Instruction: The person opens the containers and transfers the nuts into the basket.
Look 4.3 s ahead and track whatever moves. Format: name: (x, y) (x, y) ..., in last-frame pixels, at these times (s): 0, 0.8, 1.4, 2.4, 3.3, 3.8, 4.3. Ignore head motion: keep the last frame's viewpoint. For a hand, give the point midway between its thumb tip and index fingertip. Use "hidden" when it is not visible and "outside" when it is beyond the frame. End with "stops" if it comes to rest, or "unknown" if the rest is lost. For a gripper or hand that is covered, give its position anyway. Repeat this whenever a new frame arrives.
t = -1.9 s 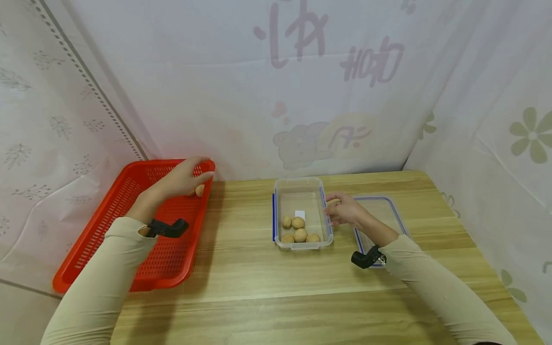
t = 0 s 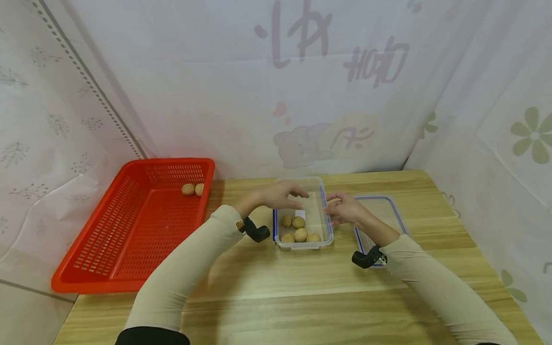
light brown walnut: (313, 239) (313, 239) (313, 237) (314, 224) (297, 197) (278, 177) (247, 167)
left hand: (301, 203) (313, 224) (314, 239) (313, 224) (297, 198) (276, 177) (243, 164)

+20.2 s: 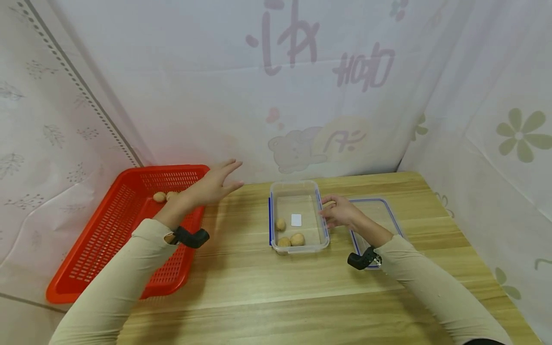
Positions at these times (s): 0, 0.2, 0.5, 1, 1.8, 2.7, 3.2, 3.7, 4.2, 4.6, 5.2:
light brown walnut: (298, 239) (298, 239) (298, 239) (298, 239) (298, 239) (298, 239) (299, 239) (299, 231) (299, 204) (289, 184) (252, 167)
left hand: (235, 173) (247, 176) (264, 182) (285, 192) (296, 217) (296, 237) (295, 244) (296, 233) (296, 205) (286, 184) (247, 166)

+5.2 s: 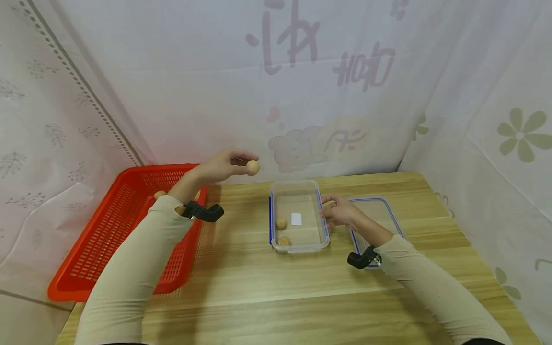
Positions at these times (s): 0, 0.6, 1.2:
light brown walnut: (253, 167) (213, 166) hidden
left hand: (248, 166) (207, 164) unknown

